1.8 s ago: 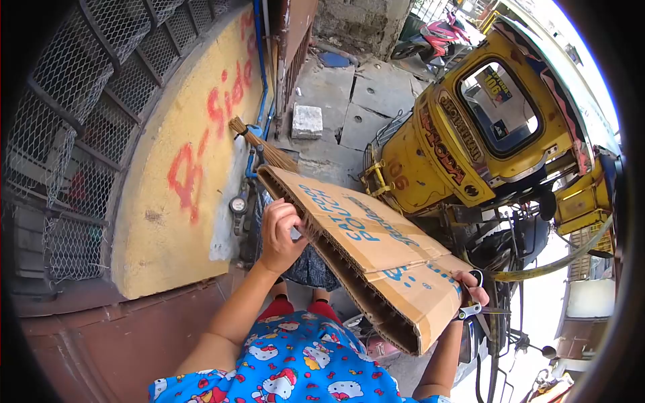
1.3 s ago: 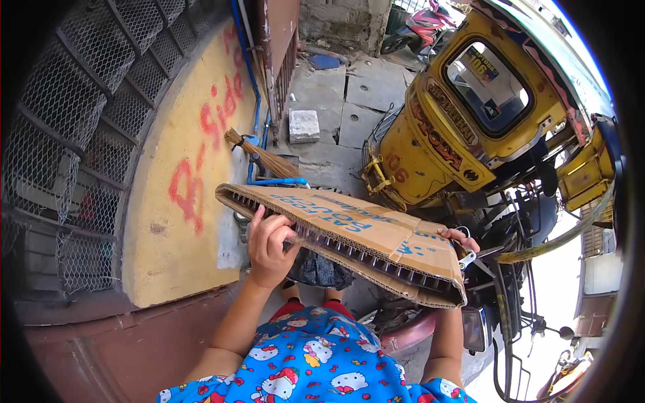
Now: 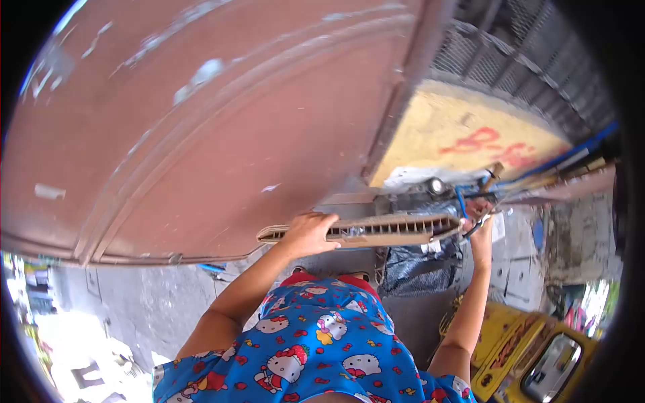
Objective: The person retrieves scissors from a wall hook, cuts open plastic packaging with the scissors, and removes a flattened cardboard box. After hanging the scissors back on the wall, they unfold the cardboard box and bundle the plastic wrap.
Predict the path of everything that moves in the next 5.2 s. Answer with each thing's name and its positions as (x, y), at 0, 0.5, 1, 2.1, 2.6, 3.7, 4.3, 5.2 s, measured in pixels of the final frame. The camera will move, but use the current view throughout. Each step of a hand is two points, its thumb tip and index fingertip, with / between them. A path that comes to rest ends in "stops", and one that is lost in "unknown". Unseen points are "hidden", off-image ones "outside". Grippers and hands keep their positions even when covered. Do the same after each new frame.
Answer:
flattened cardboard box: (363, 231) (257, 286) (201, 333) (110, 290) (88, 218) (128, 90) (145, 78) (138, 91)
black-handled scissors: (482, 219) (358, 231) (262, 274) (160, 226) (142, 201) (167, 89) outside outside
left hand: (338, 245)/(335, 220) (254, 294)/(249, 285) (204, 344)/(195, 340) (115, 305)/(109, 301) (88, 230)/(84, 225) (123, 95)/(122, 97) (136, 84)/(133, 89) (134, 94)/(128, 100)
right hand: (461, 223)/(479, 204) (353, 247)/(355, 224) (264, 283)/(263, 276) (157, 233)/(157, 227) (140, 203)/(143, 202) (167, 87)/(168, 87) outside outside

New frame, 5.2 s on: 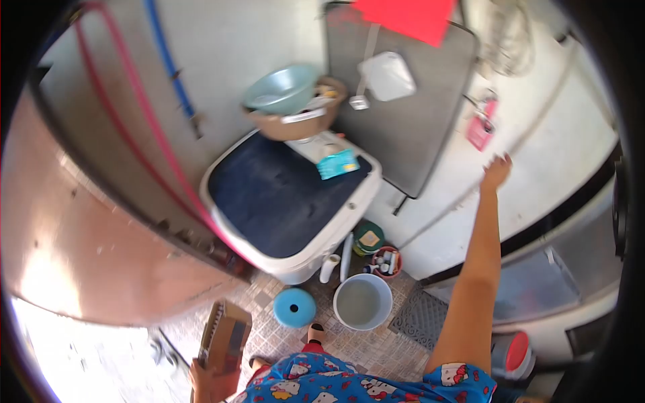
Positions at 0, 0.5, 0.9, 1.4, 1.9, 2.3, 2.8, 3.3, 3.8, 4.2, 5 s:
flattened cardboard box: (224, 345) (188, 367) (163, 380) (140, 387) outside outside hidden hidden (16, 215) (21, 207) (16, 218)
left hand: (215, 371)/(199, 363) (188, 391)/(177, 386) (171, 395)/(164, 391) outside outside outside unknown
right hand: (493, 156)/(503, 151) (137, 310)/(130, 308) unknown

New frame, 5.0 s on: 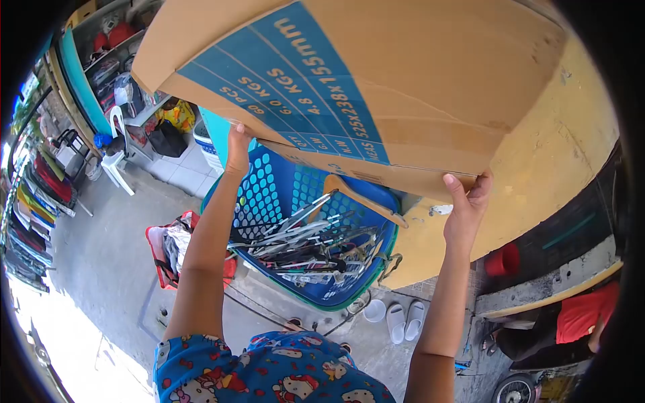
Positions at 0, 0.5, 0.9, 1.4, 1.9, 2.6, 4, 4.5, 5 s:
flattened cardboard box: (348, 96) (291, 133) (283, 138) (373, 193) (373, 193) hidden hidden hidden hidden
left hand: (238, 124)/(246, 112) (234, 171)/(240, 168) (230, 178)/(235, 177) (363, 252)/(353, 212) outside (448, 328)/(443, 325) (558, 362)/(559, 361) (555, 354)/(555, 351) (560, 336)/(558, 335)
right hand: (449, 174)/(472, 156) (382, 153)/(393, 140) (377, 149)/(391, 138) (435, 281)/(455, 267) outside outside (527, 402)/(525, 402) (554, 373)/(553, 372) (551, 371)/(551, 370)

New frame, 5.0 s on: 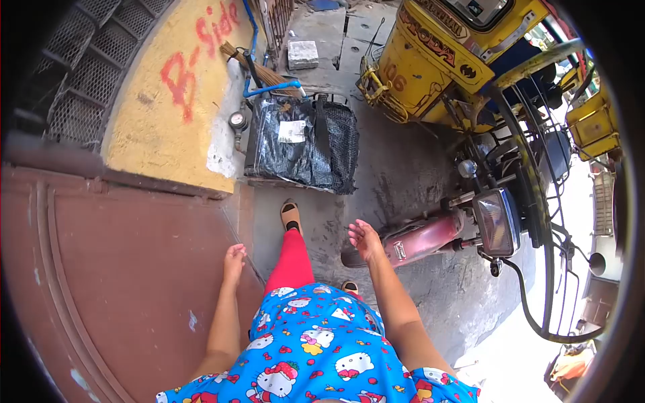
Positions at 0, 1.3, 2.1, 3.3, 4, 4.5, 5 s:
black plastic wrap: (304, 141) (301, 133) (281, 112) (310, 95) (279, 99) (283, 102) (282, 108)
left hand: (243, 252)/(243, 248) (243, 144)/(247, 153) (250, 143)/(258, 150) (306, 129)/(311, 117) (279, 124)/(273, 108) (272, 128)/(265, 117) (276, 141)/(282, 129)
right hand: (360, 224)/(356, 221) (359, 193)/(357, 196) (264, 170)/(263, 164) (327, 117)/(332, 114) (288, 113)/(288, 111) (283, 128)/(305, 126) (300, 131)/(303, 128)

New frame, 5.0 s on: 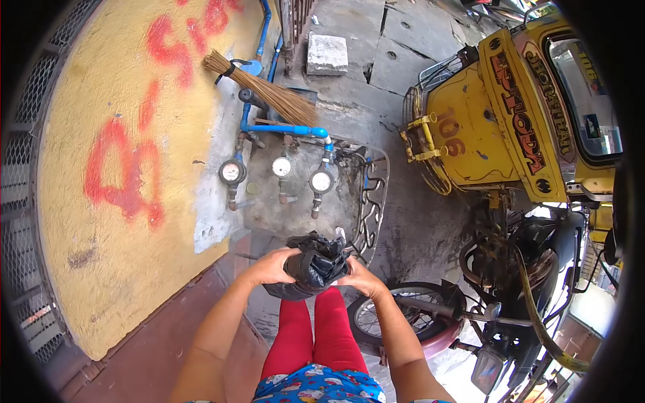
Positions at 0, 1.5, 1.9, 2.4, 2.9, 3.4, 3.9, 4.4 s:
black plastic wrap: (312, 265) (363, 190) (358, 168) (362, 162) (357, 160) stops
left hand: (294, 283)/(302, 250) (292, 248)/(285, 230) (291, 257)/(281, 240) (290, 257)/(280, 238) (293, 258)/(286, 241) (292, 258)/(285, 244) (292, 283)/(283, 262) (290, 333)/(267, 322)
right hand: (332, 282)/(332, 253) (372, 197)/(364, 195) (362, 172)/(358, 164) (375, 160)/(370, 154) (377, 156)/(368, 153) (363, 152)/(373, 150) (348, 229)/(352, 221) (323, 381)/(330, 369)

